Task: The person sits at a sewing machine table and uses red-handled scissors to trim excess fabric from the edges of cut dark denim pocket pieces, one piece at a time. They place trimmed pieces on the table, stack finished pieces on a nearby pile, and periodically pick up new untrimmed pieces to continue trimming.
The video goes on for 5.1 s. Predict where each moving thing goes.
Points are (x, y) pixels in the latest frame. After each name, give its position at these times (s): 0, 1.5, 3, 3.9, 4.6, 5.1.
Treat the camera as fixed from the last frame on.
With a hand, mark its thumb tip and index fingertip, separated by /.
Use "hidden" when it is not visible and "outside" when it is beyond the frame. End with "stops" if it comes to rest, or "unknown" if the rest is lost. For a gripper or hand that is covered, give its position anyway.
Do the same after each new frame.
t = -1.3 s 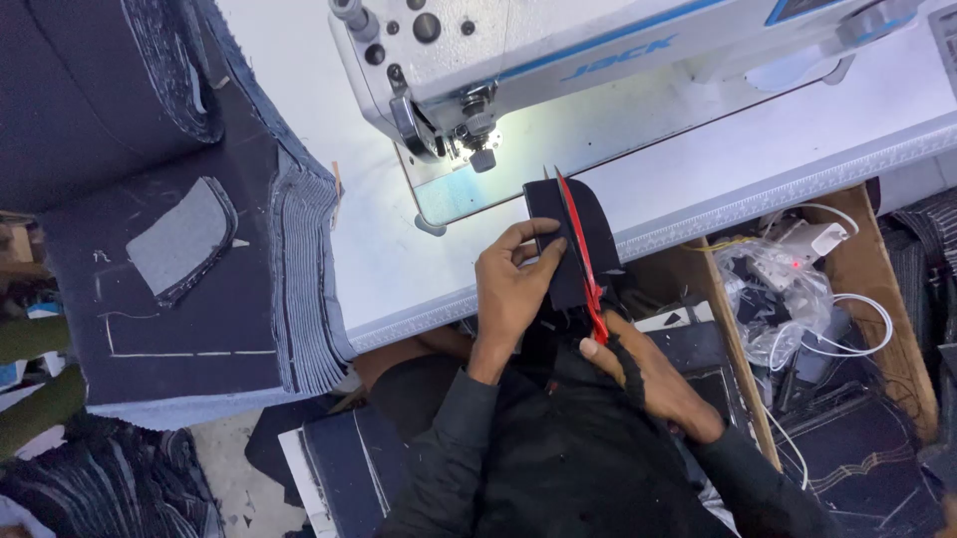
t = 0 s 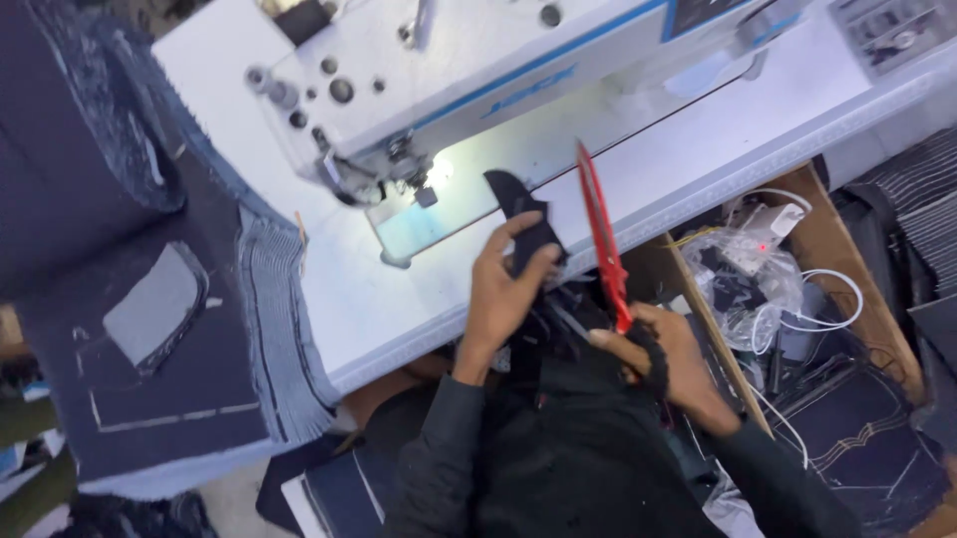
red-handled scissors: (615, 284) (704, 259) (693, 248) (686, 241) (647, 219) (596, 168)
straight dark denim strip: (531, 247) (606, 157) (626, 159) (640, 141) (694, 121) (694, 121)
curved dark denim piece: (516, 206) (540, 226) (540, 226) (540, 226) (540, 226) (559, 288)
left hand: (553, 251)/(539, 219) (646, 168)/(634, 157) (624, 170)/(626, 178) (636, 147)/(618, 147) (555, 296)/(537, 251) (557, 333)/(541, 314)
right hand: (596, 337)/(622, 348) (713, 291)/(730, 313) (696, 287)/(714, 316) (672, 298)/(700, 308) (646, 270)/(684, 268) (588, 304)/(573, 304)

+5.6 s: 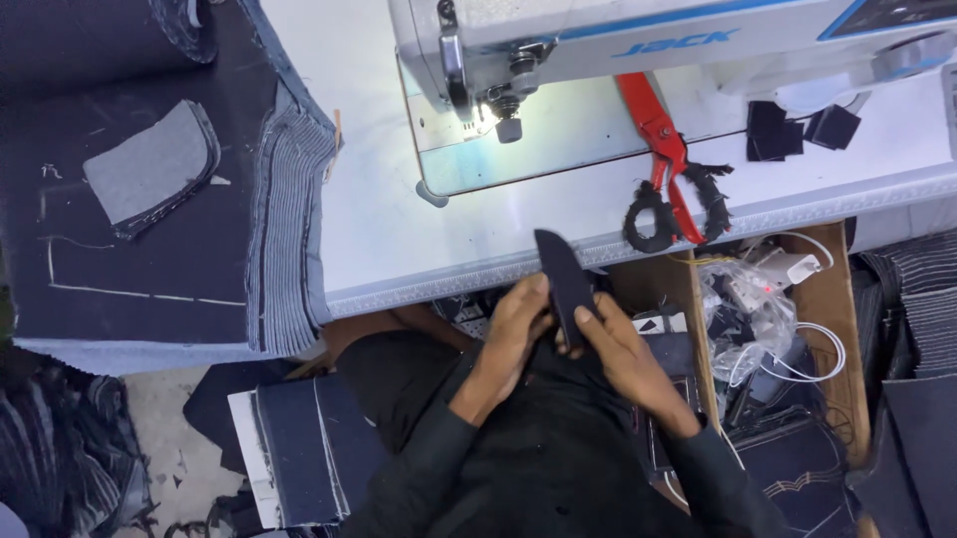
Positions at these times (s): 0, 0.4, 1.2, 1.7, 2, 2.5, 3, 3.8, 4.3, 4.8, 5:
red-handled scissors: (667, 152) (667, 152) (667, 152) (667, 152) (667, 152) (667, 152) (667, 152) (667, 152) (667, 152) (651, 151) (649, 194)
curved dark denim piece: (567, 285) (545, 321) (534, 270) (535, 270) (533, 272) (530, 274) (546, 293) (559, 285) (554, 256) (548, 241) (555, 245)
left hand: (539, 278)/(559, 273) (546, 273)/(565, 290) (497, 250)/(565, 253) (502, 252)/(559, 248) (501, 250)/(556, 246) (498, 253)/(550, 248) (522, 279)/(563, 297) (553, 296)/(571, 299) (529, 294)/(519, 283) (534, 287)/(533, 265) (541, 291)/(547, 268)
right hand: (578, 313)/(564, 317) (555, 362)/(539, 345) (568, 314)/(570, 309) (560, 318)/(565, 314) (562, 321)/(566, 318) (573, 315)/(575, 310) (560, 287)/(556, 261) (564, 270)/(567, 266) (562, 237)/(569, 211) (637, 218)/(668, 195) (638, 279)/(655, 257)

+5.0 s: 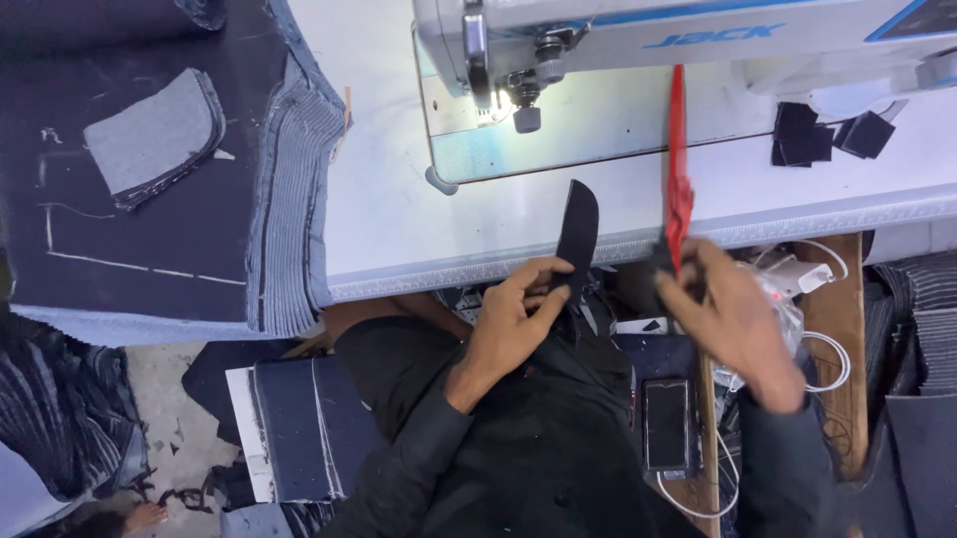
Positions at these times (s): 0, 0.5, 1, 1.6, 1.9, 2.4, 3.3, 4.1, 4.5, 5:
red-handled scissors: (677, 194) (625, 369) (605, 358) (605, 364) (606, 363) (605, 351) (611, 342) (615, 357) (618, 347) (594, 347)
curved dark denim piece: (576, 241) (575, 237) (583, 242) (566, 256) (565, 252) (570, 258) (574, 275) (559, 277) (570, 285) (550, 291)
left hand: (559, 288)/(566, 265) (581, 291)/(580, 261) (589, 299)/(590, 265) (565, 273)/(559, 258) (576, 285)/(576, 261) (586, 297)/(583, 261) (583, 308)/(577, 262) (568, 284)/(572, 260) (577, 299)/(586, 291) (564, 301)/(575, 292)
right hand: (661, 282)/(679, 260) (606, 419)/(615, 410) (568, 415)/(607, 404) (576, 409)/(618, 422) (576, 412)/(621, 423) (582, 399)/(608, 402) (572, 395)/(618, 379) (605, 412)/(605, 391) (607, 402)/(605, 366) (583, 398)/(609, 411)

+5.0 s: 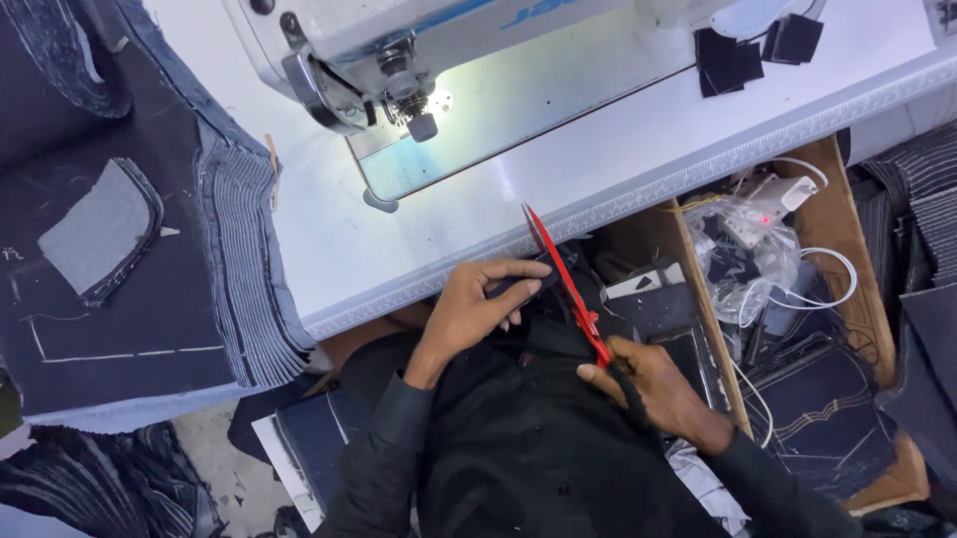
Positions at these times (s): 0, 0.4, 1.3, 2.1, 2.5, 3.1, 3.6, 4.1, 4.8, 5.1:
red-handled scissors: (585, 320) (584, 321) (602, 319) (560, 118) (560, 118) (560, 118) (585, 217) (581, 320) (583, 321) (597, 310)
curved dark denim piece: (520, 279) (526, 282) (534, 315) (530, 306) (528, 307) (521, 294) (491, 281) (513, 247) (500, 245) (526, 231)
left hand: (535, 287)/(546, 274) (536, 291)/(546, 280) (536, 312)/(541, 292) (542, 320)/(555, 308) (545, 314)/(555, 301) (526, 293)/(536, 295) (507, 278)/(513, 287) (523, 241)/(527, 256) (516, 241)/(518, 254) (536, 246)/(528, 256)
right hand: (585, 373)/(614, 379) (585, 375)/(607, 381) (609, 368)/(612, 370) (565, 270)/(557, 234) (558, 293)/(557, 277) (565, 239)/(575, 219) (586, 292)/(591, 290) (584, 374)/(591, 373) (583, 367)/(592, 381) (596, 359)/(599, 368)

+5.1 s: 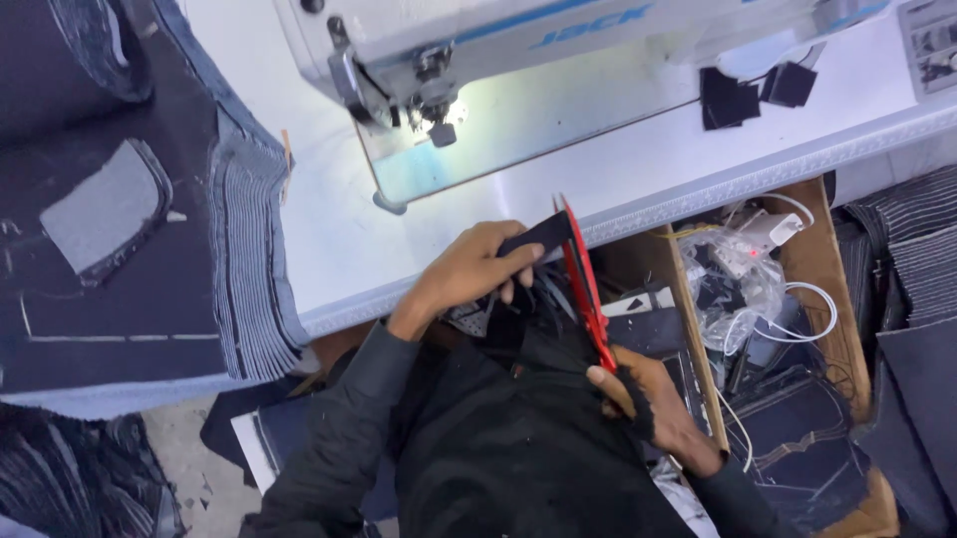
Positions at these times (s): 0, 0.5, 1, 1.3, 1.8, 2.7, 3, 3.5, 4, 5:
red-handled scissors: (595, 321) (646, 271) (708, 219) (713, 228) (707, 225) (697, 223) (692, 223) (687, 219) (683, 219) (529, 137)
curved dark denim piece: (532, 239) (613, 182) (689, 121) (658, 108) (674, 126) (668, 114) (660, 118) (669, 118) (678, 100) (678, 100)
grey-blue denim pocket stack: (105, 211) (105, 211) (105, 211) (105, 211) (105, 211) (105, 211) (105, 211) (105, 211) (105, 211) (88, 237)
left hand: (542, 253)/(532, 263) (608, 186)/(611, 202) (677, 124)/(670, 150) (663, 98)/(657, 113) (664, 131)/(664, 145) (652, 121)/(649, 129) (651, 121)/(640, 145) (656, 120)/(646, 140) (569, 233)/(555, 249) (119, 248)/(106, 239)
right hand: (592, 370)/(594, 379) (635, 319)/(641, 331) (675, 266)/(691, 294) (692, 272)/(699, 301) (685, 273)/(694, 298) (669, 272)/(680, 299) (668, 273)/(679, 291) (644, 281)/(656, 284) (655, 277)/(693, 285) (540, 324)/(545, 301)

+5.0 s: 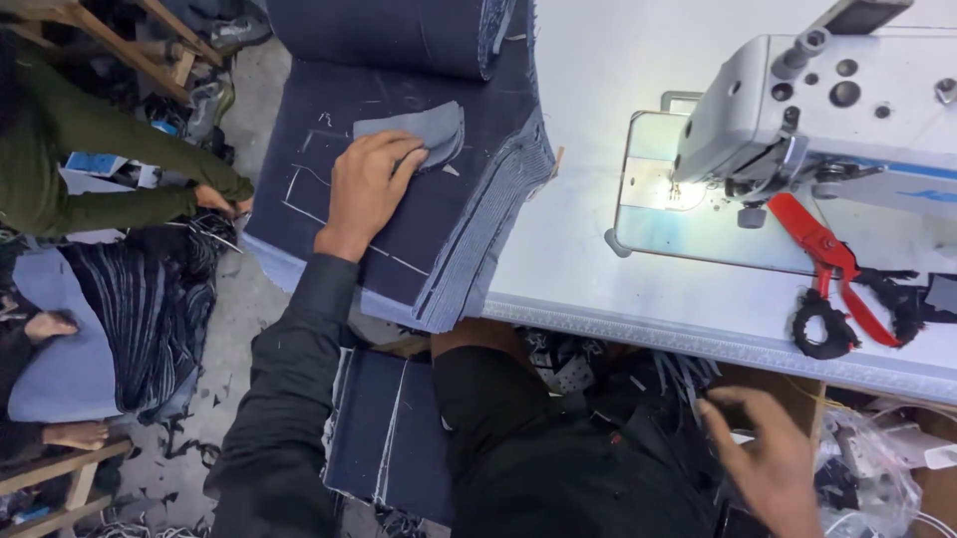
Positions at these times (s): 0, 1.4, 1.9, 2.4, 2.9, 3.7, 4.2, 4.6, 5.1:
grey-blue denim pocket stack: (414, 134) (628, 317) (644, 389) (611, 356) (600, 350) (604, 353) (598, 356) (599, 358) (606, 358)
left hand: (423, 154)/(416, 142) (573, 326)/(594, 289) (606, 352)/(633, 348) (583, 320)/(625, 307) (592, 325)/(614, 300) (594, 331)/(614, 308) (615, 353)/(628, 322) (618, 357)/(631, 325) (620, 355)/(634, 328)
right hand: (705, 409)/(720, 393) (630, 376)/(631, 334) (638, 382)/(629, 347) (639, 397)/(646, 373) (619, 389)/(634, 377) (634, 383)/(641, 366) (635, 383)/(641, 376) (638, 382)/(641, 383) (638, 381)/(648, 373)

